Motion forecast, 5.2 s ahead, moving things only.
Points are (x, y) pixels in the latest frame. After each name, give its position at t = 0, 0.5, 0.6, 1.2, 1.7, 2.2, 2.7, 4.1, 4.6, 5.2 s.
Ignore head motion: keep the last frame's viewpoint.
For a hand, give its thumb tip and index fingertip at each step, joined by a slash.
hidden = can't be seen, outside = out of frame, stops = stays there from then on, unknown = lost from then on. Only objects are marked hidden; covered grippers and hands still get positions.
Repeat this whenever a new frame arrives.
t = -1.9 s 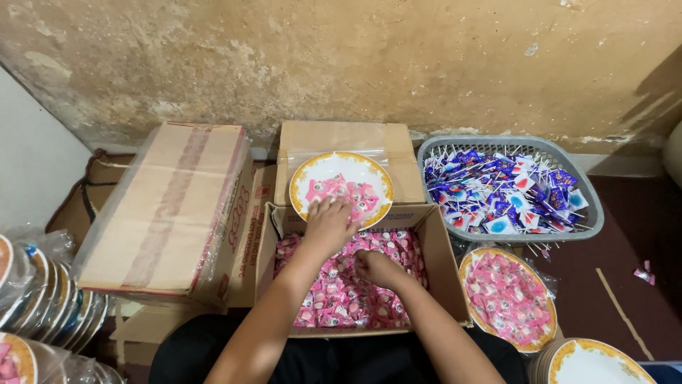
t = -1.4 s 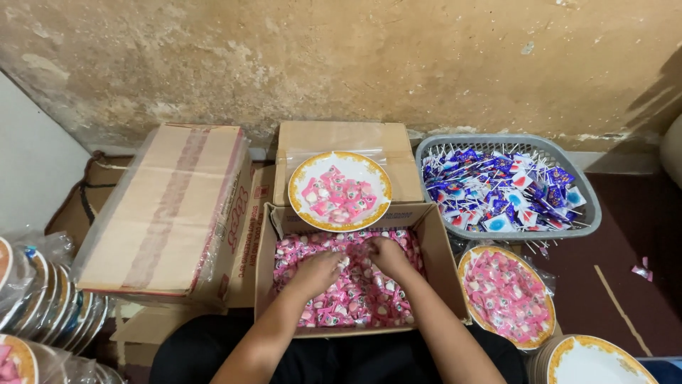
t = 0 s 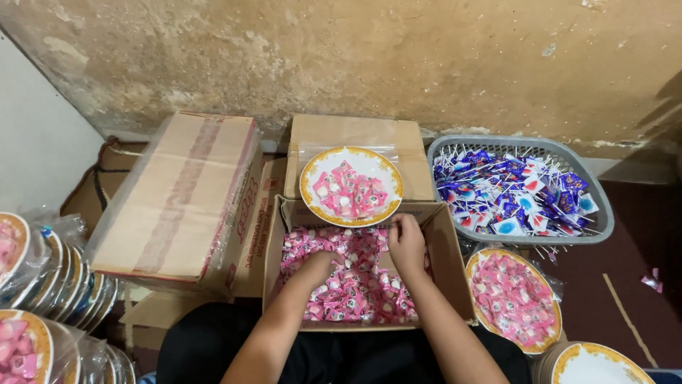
small bunch of pink wrapped candies: hidden hidden hidden (348, 256) (361, 201) (347, 194) hidden hidden hidden hidden
small bunch of pink wrapped candies: hidden hidden hidden hidden hidden (365, 250) (362, 252) (371, 218) hidden hidden
small bunch of pink wrapped candies: hidden hidden hidden hidden hidden hidden hidden (333, 251) (327, 245) (313, 235)
left hand: (334, 273)/(340, 270) (317, 269)/(341, 257) (322, 267)/(339, 252) (352, 257)/(358, 248) (366, 210)/(369, 193) (371, 220)/(360, 203) (364, 223)/(364, 223) (335, 258)/(344, 250) (329, 261)/(336, 243) (327, 242)/(316, 229)
right hand: (394, 226)/(393, 220) (369, 320)/(339, 300) (359, 311)/(344, 304) (359, 255)/(358, 248) (359, 255)/(357, 249) (358, 256)/(357, 250) (360, 253)/(357, 249) (376, 225)/(379, 216) (389, 227)/(387, 224) (360, 285)/(355, 280)

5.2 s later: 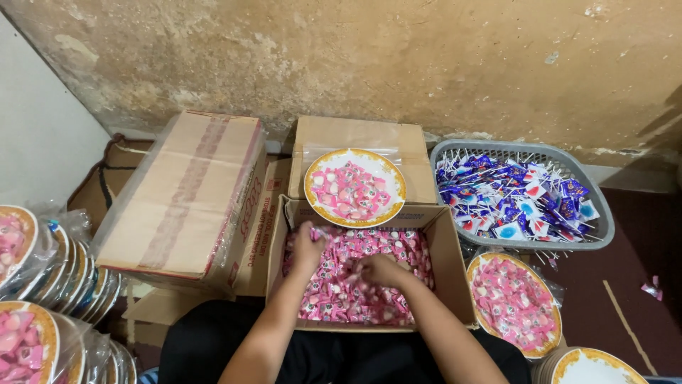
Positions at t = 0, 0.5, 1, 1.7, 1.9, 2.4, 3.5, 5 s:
small bunch of pink wrapped candies: (317, 234) (302, 214) (348, 208) hidden hidden hidden hidden hidden
left hand: (330, 241)/(320, 228) (307, 218)/(297, 206) (351, 221)/(352, 206) (388, 230)/(390, 225) (356, 290)/(342, 286) (338, 303)/(342, 291) (348, 298)/(350, 289) (362, 211)/(369, 202)
right hand: (362, 285)/(357, 280) (371, 259)/(369, 257) (368, 265)/(366, 262) (370, 262)/(366, 260) (377, 257)/(375, 254) (360, 259)/(354, 255) (368, 247)/(361, 245) (372, 274)/(365, 262)

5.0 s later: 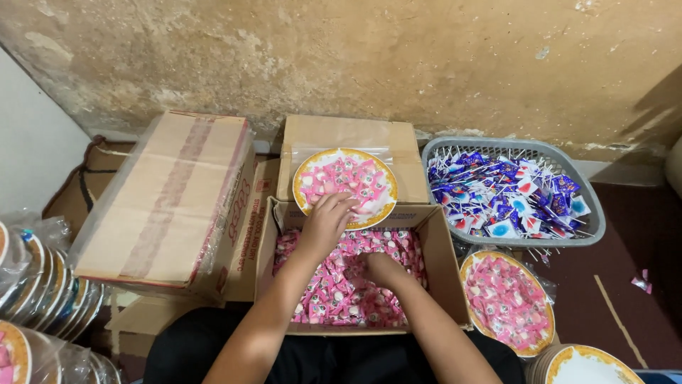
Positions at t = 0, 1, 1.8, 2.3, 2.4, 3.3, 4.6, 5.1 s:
small bunch of pink wrapped candies: hidden (353, 262) (363, 221) hidden hidden hidden hidden hidden
left hand: (351, 214)/(358, 205) (323, 286)/(329, 274) (325, 276)/(335, 272) (326, 276)/(334, 268) (323, 277)/(333, 265) (355, 261)/(364, 255) (345, 270)/(344, 266) (329, 297)/(326, 290)
right hand: (364, 276)/(356, 265) (357, 270)/(355, 264) (366, 231)/(361, 219) (372, 241)/(368, 239) (364, 249)/(361, 245) (360, 277)/(360, 277) (358, 277)/(357, 274) (349, 277)/(346, 272)

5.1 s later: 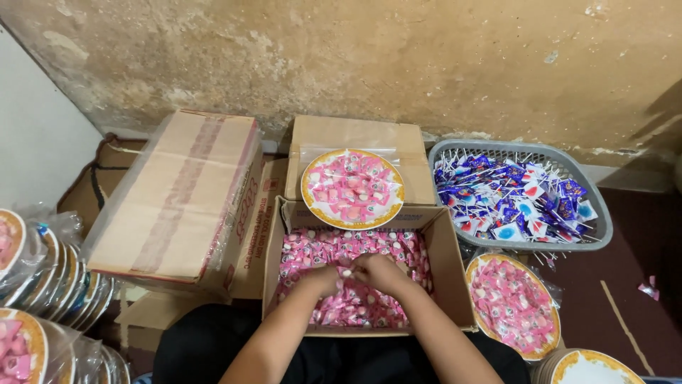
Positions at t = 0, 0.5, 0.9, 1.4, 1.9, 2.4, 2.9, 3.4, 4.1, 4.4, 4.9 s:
small bunch of pink wrapped candies: (350, 271) (362, 218) (358, 188) hidden hidden hidden hidden hidden hidden hidden hidden
small bunch of pink wrapped candies: hidden hidden hidden hidden hidden hidden hidden hidden (367, 237) (348, 194) hidden
left hand: (337, 296)/(334, 290) (343, 270)/(339, 268) (346, 269)/(347, 259) (345, 273)/(348, 260) (344, 273)/(345, 265) (343, 281)/(344, 272) (335, 307)/(338, 284) (339, 292)/(341, 287) (368, 244)/(378, 229) (343, 206)/(354, 184) (357, 264)/(365, 258)
right hand: (358, 277)/(354, 272) (367, 227)/(367, 218) (352, 200)/(358, 175) (344, 211)/(345, 201) (333, 212)/(333, 200) (345, 210)/(353, 191) (381, 248)/(390, 231) (375, 294)/(366, 286) (382, 288)/(377, 283) (380, 286)/(379, 281) (378, 285)/(374, 276)

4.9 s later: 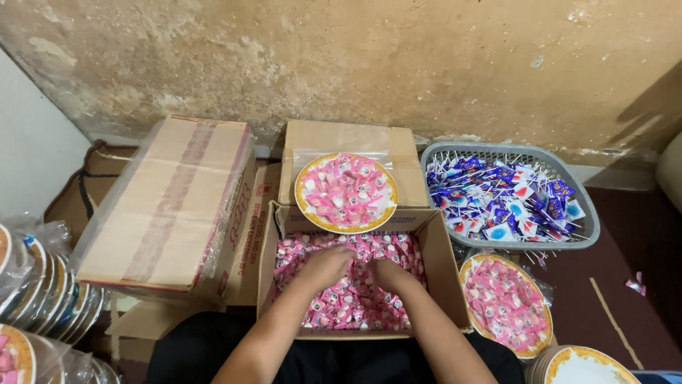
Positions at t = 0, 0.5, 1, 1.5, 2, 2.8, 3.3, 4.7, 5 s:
small bunch of pink wrapped candies: hidden hidden (359, 260) (374, 214) (359, 209) hidden hidden hidden hidden
small bunch of pink wrapped candies: hidden hidden hidden hidden hidden hidden (306, 238) (347, 190) hidden
left hand: (349, 265)/(357, 259) (327, 304)/(336, 308) (323, 315)/(336, 308) (329, 296)/(330, 290) (323, 296)/(327, 287) (319, 275)/(323, 266) (302, 250)/(301, 236) (371, 215)/(367, 196) (376, 233)/(360, 212)
right hand: (370, 286)/(366, 277) (379, 277)/(361, 273) (357, 273)/(355, 274) (375, 222)/(381, 207) (350, 228)/(352, 213) (367, 315)/(357, 309) (363, 274)/(355, 268) stops

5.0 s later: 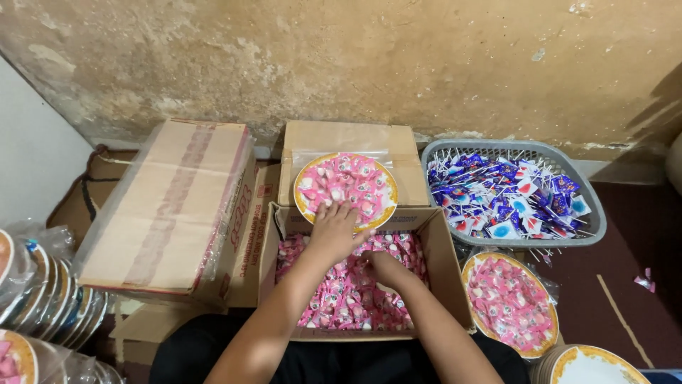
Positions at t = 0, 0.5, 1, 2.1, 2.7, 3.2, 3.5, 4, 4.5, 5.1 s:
small bunch of pink wrapped candies: hidden (363, 263) (361, 264) (364, 215) hidden hidden hidden hidden hidden hidden
small bunch of pink wrapped candies: hidden hidden hidden hidden hidden (324, 247) (334, 249) (342, 214) hidden hidden
left hand: (374, 233)/(358, 213) (342, 287)/(343, 287) (323, 310)/(333, 300) (325, 295)/(332, 286) (329, 283)/(336, 275) (328, 264)/(335, 256) (337, 259)/(341, 248) (334, 229)/(349, 216) (357, 272)/(363, 270) (325, 312)/(325, 292)
right hand: (366, 274)/(360, 265) (368, 268)/(362, 264) (361, 269)/(355, 264) (363, 225)/(366, 208) (360, 316)/(360, 285) (362, 273)/(358, 260) (363, 256)/(363, 247) (364, 258)/(366, 246) (360, 247)/(365, 245) (366, 255)/(364, 247)

